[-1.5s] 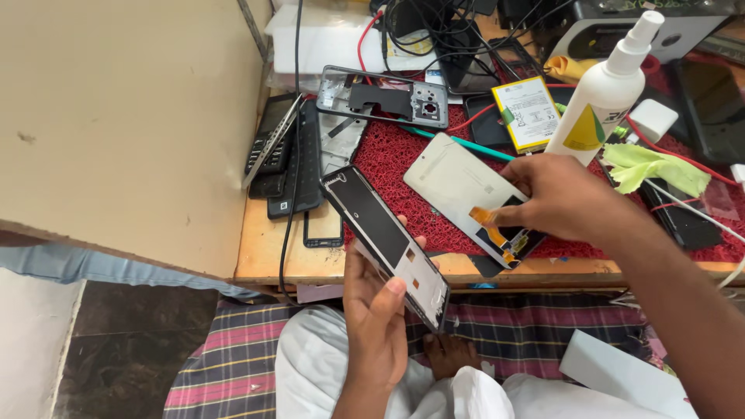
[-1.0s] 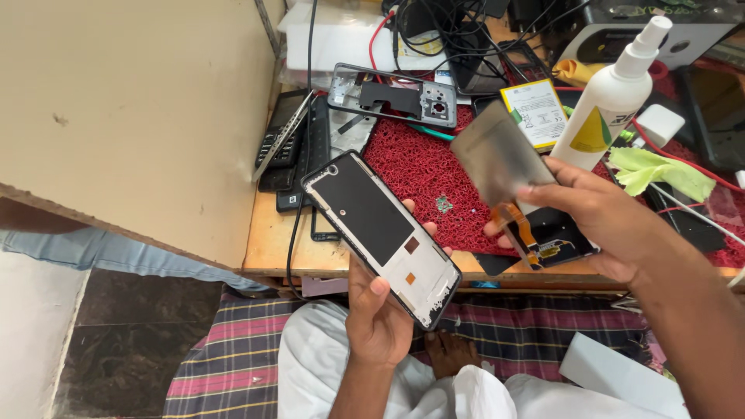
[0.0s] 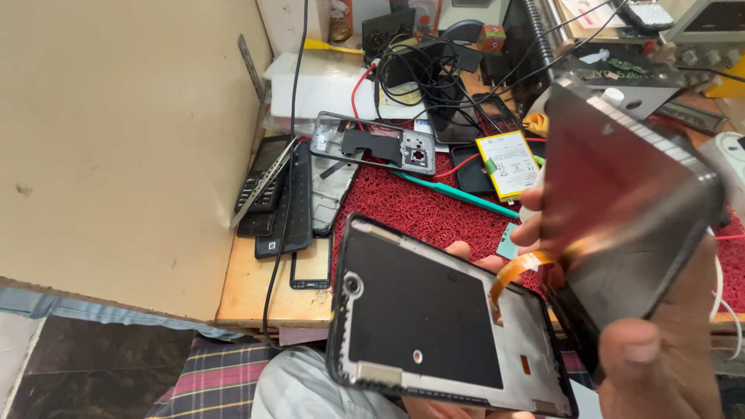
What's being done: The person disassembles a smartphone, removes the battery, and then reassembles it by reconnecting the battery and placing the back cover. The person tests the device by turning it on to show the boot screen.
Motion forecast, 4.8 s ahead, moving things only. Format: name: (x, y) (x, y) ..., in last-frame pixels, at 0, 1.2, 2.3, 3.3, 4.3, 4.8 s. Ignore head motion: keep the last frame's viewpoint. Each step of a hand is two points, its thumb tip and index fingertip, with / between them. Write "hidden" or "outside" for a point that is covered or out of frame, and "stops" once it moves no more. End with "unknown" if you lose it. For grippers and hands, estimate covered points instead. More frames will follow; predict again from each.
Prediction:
smartphone chassis with exposed circuit board: (448, 322) (479, 296) (499, 259) (516, 261) (497, 261) (495, 266)
phone display panel with orange flex cable: (617, 221) (488, 287) (504, 257) (516, 258) (497, 259) (495, 264)
left hand: (459, 348)/(433, 255) (516, 383)/(466, 263) (549, 354)/(496, 251) (480, 283)/(467, 288) (441, 269)/(432, 264) (357, 221)/(365, 225)
right hand: (648, 106)/(537, 84) (493, 376)/(493, 257) (519, 311)/(505, 240) (493, 309)/(517, 231) (469, 308)/(510, 236) (476, 316)/(504, 240)

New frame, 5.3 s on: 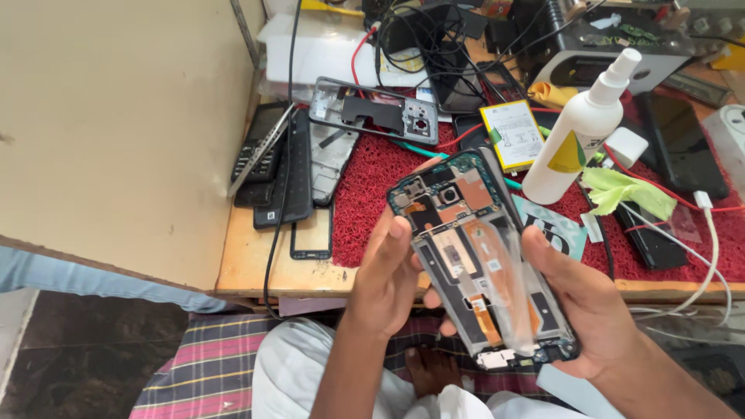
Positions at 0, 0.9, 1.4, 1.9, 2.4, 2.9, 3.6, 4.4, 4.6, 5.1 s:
smartphone chassis with exposed circuit board: (482, 261) (411, 259) (384, 235) (383, 233) (385, 225) (391, 209) (390, 210) (419, 212) (419, 211) (460, 251)
left hand: (399, 208)/(433, 165) (294, 196)/(387, 163) (271, 214)/(343, 159) (283, 205)/(343, 157) (286, 179)/(340, 146) (302, 148)/(350, 130) (311, 139)/(353, 127) (345, 167)/(401, 140) (363, 188)/(432, 156) (446, 264)/(465, 222)
right hand: (540, 234)/(464, 235) (473, 301)/(459, 235) (437, 306)/(444, 266) (442, 279)/(444, 256) (444, 267)/(448, 249) (445, 256)/(451, 245) (454, 245)/(457, 228) (496, 246)/(471, 230) (480, 263)/(477, 211) (466, 262)/(488, 194)

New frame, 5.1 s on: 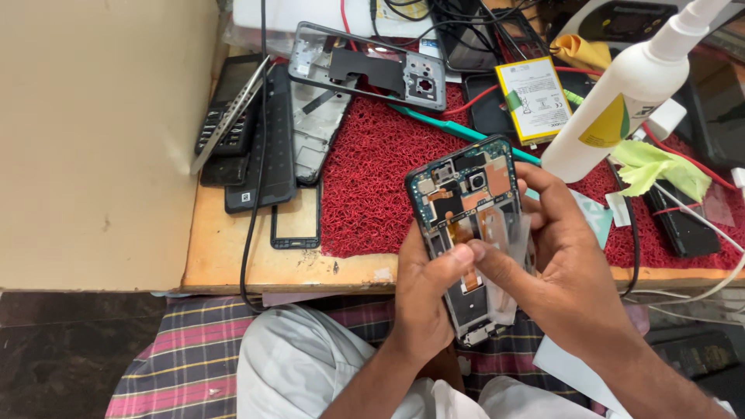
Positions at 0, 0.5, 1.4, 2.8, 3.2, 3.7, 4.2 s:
smartphone chassis with exposed circuit board: (471, 239) (476, 246) (466, 266) (425, 234) (422, 227) stops
left hand: (457, 255)/(478, 207) (459, 243)/(470, 217) (427, 260)/(450, 232) (386, 229)/(409, 187) (370, 227)/(423, 176) (413, 227)/(436, 181) (387, 220)/(437, 179)
right hand: (478, 251)/(503, 173) (475, 263)/(484, 202) (479, 312)/(473, 237) (503, 267)/(522, 230) (467, 279)/(467, 261) (448, 267)/(463, 233) (438, 292)/(437, 270)

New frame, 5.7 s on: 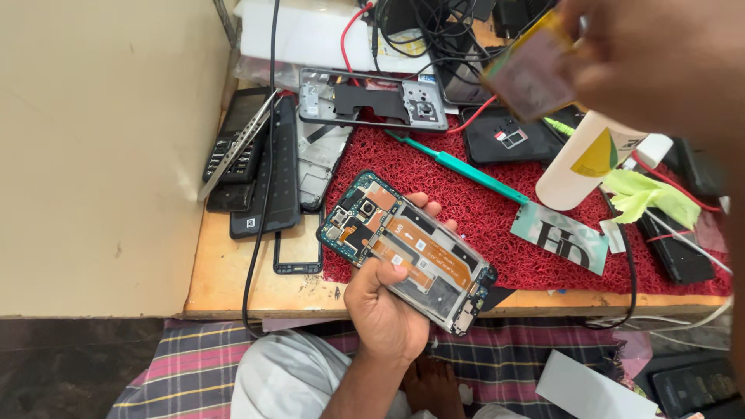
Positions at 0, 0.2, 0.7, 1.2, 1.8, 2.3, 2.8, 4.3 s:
smartphone chassis with exposed circuit board: (406, 251) (406, 251) (393, 249) (397, 249) (408, 252) (458, 244) (438, 252) (454, 271)
white phone battery with yellow edges: (536, 68) (531, 148) (441, 271) (435, 271) (438, 274) (466, 271) (447, 285) (472, 301)
left hand: (400, 271)/(406, 197) (398, 275)/(409, 200) (375, 273)/(417, 197) (376, 278)/(410, 199) (382, 279)/(411, 193) (429, 250)/(442, 209) (419, 254)/(419, 219) (454, 285)/(429, 235)
right hand: (580, 72)/(583, 61) (569, 164)/(570, 95) (491, 300)/(477, 244) (450, 329)/(453, 265) (445, 343)/(456, 247) (499, 274)/(502, 226) (479, 232)/(445, 225) (500, 258)/(465, 242)

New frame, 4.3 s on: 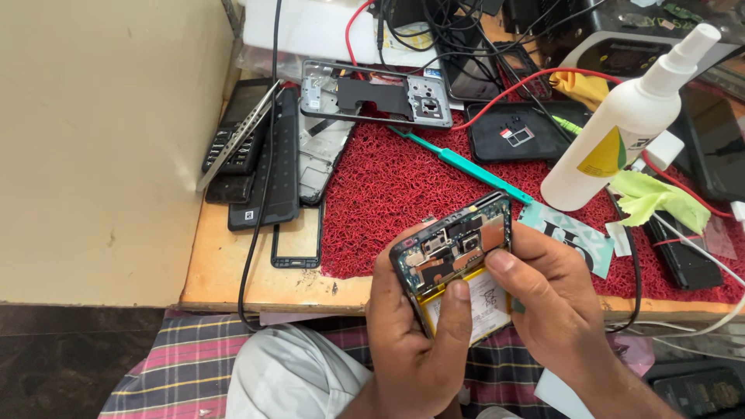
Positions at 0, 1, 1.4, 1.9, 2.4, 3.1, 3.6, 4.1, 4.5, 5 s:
smartphone chassis with exposed circuit board: (458, 274) (468, 298) (461, 294) (474, 262) (479, 262) (492, 254) (521, 252) (522, 252) (532, 256) (539, 254)
phone display panel with orange flex cable: hidden hidden hidden hidden hidden (488, 254) (514, 241) (517, 243) (528, 249) (537, 248)
white phone battery with yellow edges: (475, 306) (483, 325) (481, 326) (481, 297) (485, 289) hidden hidden hidden hidden hidden
left hand: (457, 289)/(432, 236) (468, 314)/(439, 253) (460, 305)/(434, 251) (439, 294)/(450, 238) (458, 288)/(459, 247) (514, 303)/(474, 247) (529, 310)/(502, 257) (529, 307)/(510, 254) (529, 313)/(518, 264) (529, 316)/(527, 270)
right hand: (506, 262)/(469, 244) (520, 284)/(484, 270) (509, 284)/(479, 266) (510, 233)/(482, 228) (508, 217)/(475, 222) (506, 295)/(514, 159) (537, 296)/(526, 158) (546, 297)/(529, 164) (556, 309)/(527, 158) (577, 309)/(533, 165)

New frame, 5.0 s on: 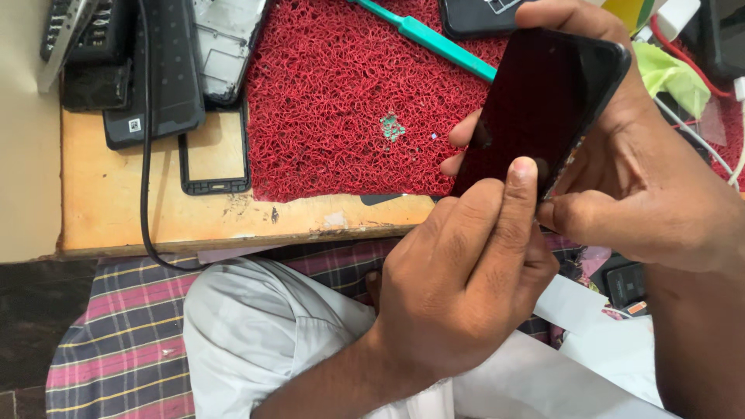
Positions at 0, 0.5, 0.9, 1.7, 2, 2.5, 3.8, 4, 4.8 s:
smartphone chassis with exposed circuit board: (530, 145) (524, 142) (527, 144) (446, 180) (432, 240) (428, 305) (417, 299) (402, 195) (385, 207)
white phone battery with yellow edges: hidden hidden hidden (454, 204) (471, 271) (471, 319) (451, 310) (447, 287) (426, 182)
left hand: (513, 223)/(517, 166) (509, 215)/(506, 163) (511, 220)/(511, 168) (433, 202)/(406, 142) (335, 179)/(388, 111) (332, 245)/(413, 195) (316, 226)/(351, 236) (327, 211)/(313, 159) (361, 224)/(346, 197)
right hand: (568, 210)/(528, 20) (555, 214)/(528, 14) (559, 215)/(525, 27) (497, 154)/(471, 97) (465, 219)/(429, 178) (445, 285)/(411, 247) (428, 270)/(403, 238) (480, 152)/(462, 115) (459, 199)/(476, 176)

